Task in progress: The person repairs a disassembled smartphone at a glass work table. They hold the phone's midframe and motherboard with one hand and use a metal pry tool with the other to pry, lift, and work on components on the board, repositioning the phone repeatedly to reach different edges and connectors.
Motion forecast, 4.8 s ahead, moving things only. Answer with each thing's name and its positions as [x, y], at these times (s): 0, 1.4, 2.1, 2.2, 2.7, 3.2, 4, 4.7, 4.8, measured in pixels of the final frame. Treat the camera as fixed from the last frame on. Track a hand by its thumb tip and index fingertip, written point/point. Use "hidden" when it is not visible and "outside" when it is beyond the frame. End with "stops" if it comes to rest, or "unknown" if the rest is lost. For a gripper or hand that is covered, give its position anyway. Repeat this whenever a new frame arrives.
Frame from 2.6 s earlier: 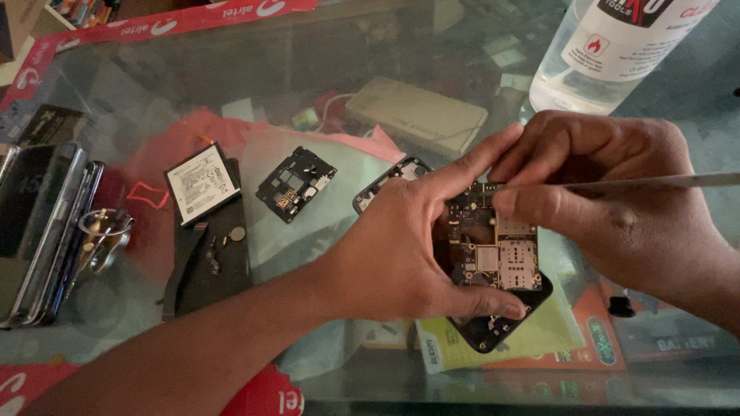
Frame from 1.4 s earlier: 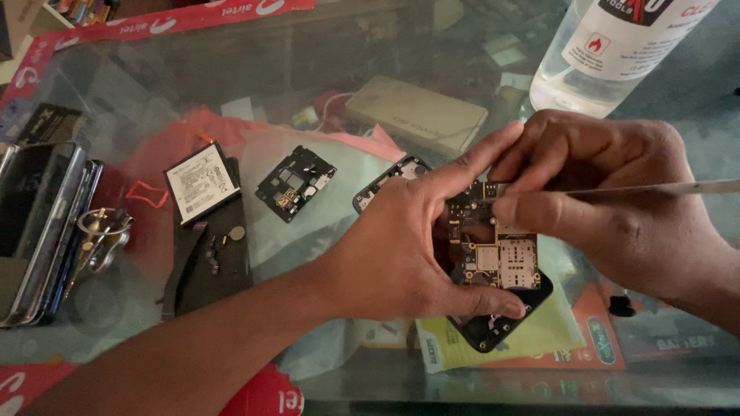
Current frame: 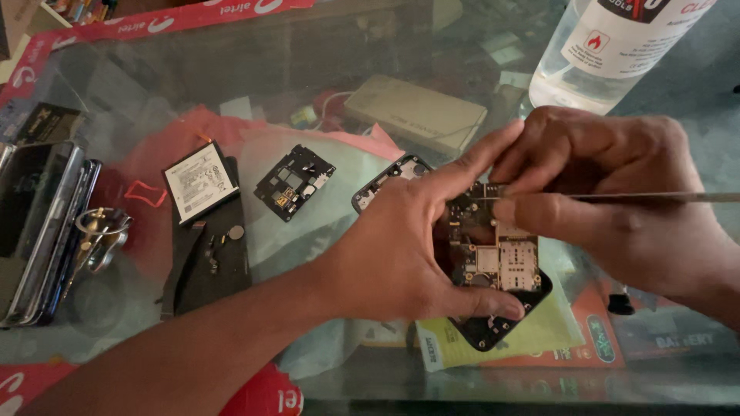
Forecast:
smartphone motherboard: [493, 239] [492, 214] [473, 202] [468, 202] [466, 204] [465, 207] stops
thin metal pry tool: [622, 198] [631, 197] [657, 158] [649, 162] [648, 180] [638, 192] [634, 204] stops
left hand: [509, 320]/[502, 126] [494, 278]/[493, 120] [483, 212]/[487, 189] [478, 211]/[480, 192] [481, 215]/[492, 182] [480, 215]/[494, 190] [489, 222]/[496, 216] [490, 226]/[497, 218] [487, 227]/[497, 222]
right hand: [515, 207]/[519, 208] [548, 193]/[571, 186] [603, 136]/[545, 128] [589, 148]/[569, 116] [585, 186]/[588, 175] [551, 198]/[537, 186] [528, 211]/[534, 206] [532, 213]/[542, 205] [530, 212]/[540, 207]

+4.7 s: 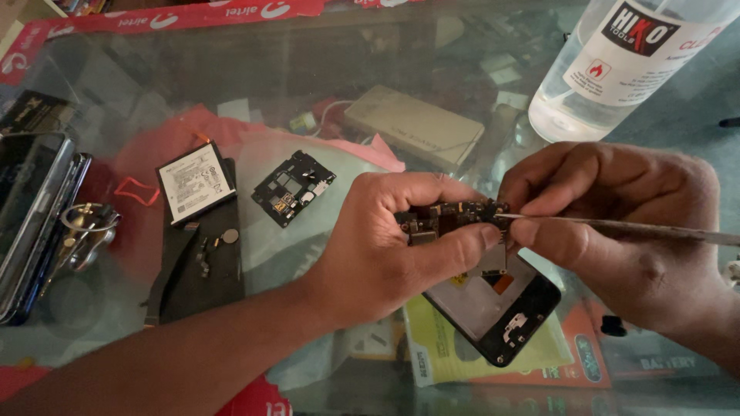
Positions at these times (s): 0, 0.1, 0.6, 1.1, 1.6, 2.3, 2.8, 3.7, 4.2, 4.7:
smartphone motherboard: [459, 225] [459, 225] [460, 223] [465, 225] [466, 225] [494, 196] [493, 220] [482, 271] [493, 280] [501, 287]
thin metal pry tool: [624, 228] [625, 228] [623, 222] [622, 226] [652, 212] [664, 161] [655, 150] [693, 198] [663, 125] [609, 301]
black smartphone midframe: [460, 268] [460, 268] [460, 268] [460, 268] [460, 268] [460, 268] [429, 224] [429, 216] [423, 216] [423, 222]
left hand: [486, 241]/[492, 234] [483, 243]/[492, 238] [488, 238]/[491, 232] [503, 236]/[503, 232] [493, 237]/[484, 234] [405, 128]/[458, 150] [419, 212]/[455, 200] [461, 240]/[478, 206] [449, 325]/[520, 220] [499, 296]/[540, 192]
right hand: [526, 231]/[536, 224] [524, 229]/[534, 225] [523, 221]/[532, 223] [521, 208]/[531, 201] [529, 200]/[504, 176] [553, 160]/[540, 148] [538, 174]/[516, 162] [516, 187]/[512, 174] [527, 187]/[560, 160] [574, 298]/[623, 298]

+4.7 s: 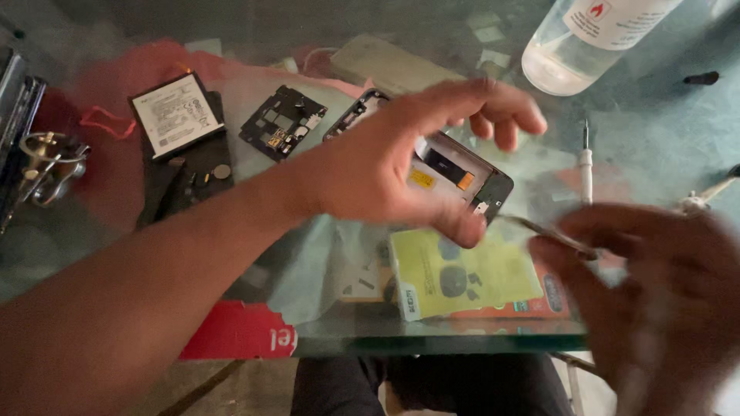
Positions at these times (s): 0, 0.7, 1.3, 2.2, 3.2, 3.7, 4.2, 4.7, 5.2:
smartphone motherboard: [482, 232] [490, 241] [478, 249] [474, 249] [477, 252] [481, 247] [566, 213] [493, 244] [487, 245]
thin metal pry tool: [572, 245] [557, 362] [546, 377] [541, 378] [543, 385] [565, 375] [584, 350] [603, 326] [617, 360]
black smartphone midframe: [417, 166] [418, 174] [416, 175] [415, 175] [414, 175] [415, 175] [422, 175] [423, 180] [418, 180]
left hand: [484, 236]/[531, 135] [436, 246]/[508, 204] [432, 264]/[513, 180] [420, 267]/[503, 195] [429, 278]/[513, 194] [442, 285]/[507, 232] [454, 250]/[545, 177] [441, 262]/[524, 197] [437, 264]/[514, 202]
right hand: [543, 244]/[584, 242] [514, 287]/[521, 308] [498, 317]/[510, 346] [497, 312]/[505, 339] [499, 323]/[507, 349] [488, 326]/[500, 307] [597, 218]/[630, 187] [537, 255]/[551, 238] [582, 335]/[576, 314]

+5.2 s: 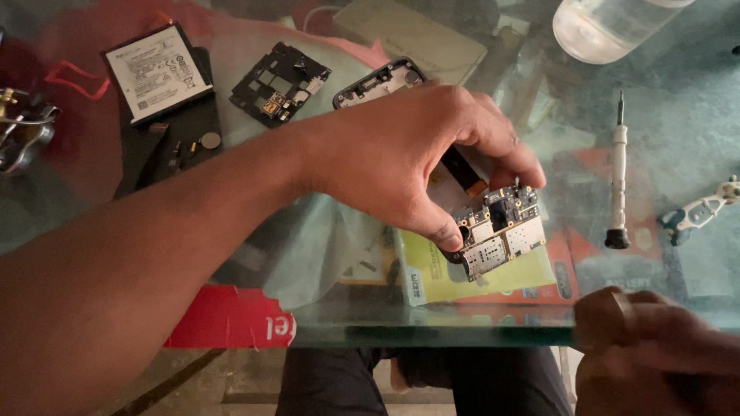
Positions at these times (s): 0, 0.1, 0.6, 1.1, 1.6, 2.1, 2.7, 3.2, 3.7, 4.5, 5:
thin metal pry tool: [627, 351] [628, 358] [567, 342] [545, 344] [543, 343] [537, 336] [562, 318] [557, 339] [580, 334] [557, 338] [552, 335]
left hand: [444, 249]/[532, 185] [454, 250]/[525, 204] [454, 251]/[513, 207] [453, 250]/[511, 208] [454, 255]/[511, 212] [454, 251]/[515, 208] [442, 246]/[508, 203] stops
right hand: [592, 325]/[588, 304] [590, 341]/[586, 320] [537, 334]/[565, 298] [526, 335]/[550, 320] [526, 342]/[549, 318] [528, 331]/[545, 319] [541, 291]/[537, 283] [528, 312]/[539, 305] [533, 305]/[535, 300] [516, 308]/[528, 299] [503, 292]/[517, 284]

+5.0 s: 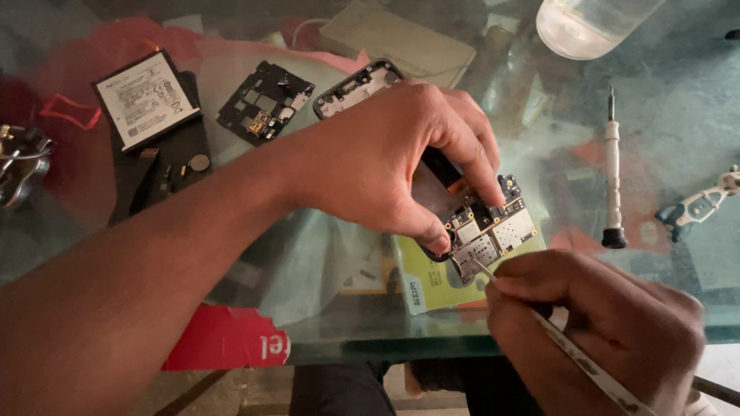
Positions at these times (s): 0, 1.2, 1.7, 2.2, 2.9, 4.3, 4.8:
smartphone motherboard: [489, 230] [495, 171] [484, 159] [476, 168] [463, 165] [477, 153] [480, 151]
thin metal pry tool: [560, 339] hidden [628, 127] [617, 133] [612, 144] [609, 115] [609, 111]
left hand: [440, 256]/[505, 204] [451, 198]/[498, 148] [433, 159]/[469, 91] [454, 133]/[461, 108] [441, 132]/[439, 106] [424, 133]/[435, 103] [429, 133]/[431, 117]
right hand: [507, 296]/[521, 287] [544, 53]/[540, 81] [516, 164]/[560, 134] [508, 171]/[553, 145] [503, 166]/[548, 147] [519, 140]/[561, 119] [520, 133]/[562, 117]

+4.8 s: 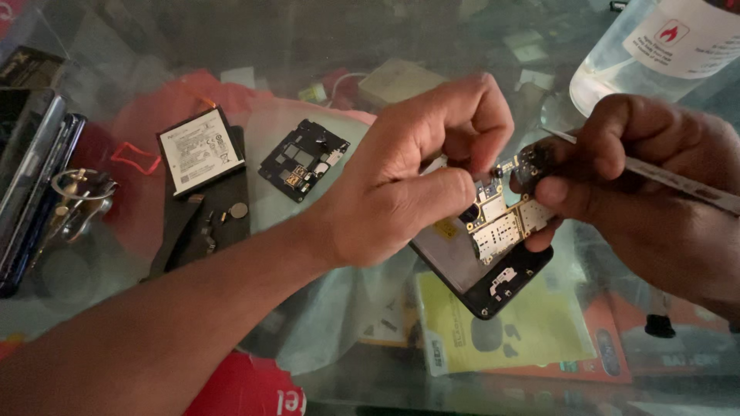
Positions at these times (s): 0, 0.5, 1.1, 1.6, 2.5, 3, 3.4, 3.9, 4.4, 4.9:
smartphone motherboard: [509, 206] [516, 205] [534, 187] [525, 177] [519, 185] [512, 195] [520, 173] [518, 174] [492, 196] [490, 203]
thin metal pry tool: [650, 172] [655, 170] [668, 194] [688, 204] [675, 205] [669, 218] [678, 196] [688, 199] [682, 205] [674, 193]
left hand: [457, 189]/[459, 174] [477, 219]/[476, 189] [510, 190]/[494, 166] [493, 166]/[489, 163] [495, 179]/[481, 175] [512, 200]/[459, 189] [533, 237]/[521, 109] [520, 257]/[537, 104] [533, 264]/[526, 120] [528, 261]/[517, 137]
right hand: [553, 187]/[598, 175] [558, 179]/[593, 173] [569, 187]/[598, 185] [559, 186]/[613, 172] [551, 190]/[606, 186] [538, 202]/[594, 199] [548, 184]/[605, 178] [551, 175]/[597, 157] [553, 203]/[546, 185] [617, 193]/[631, 176]

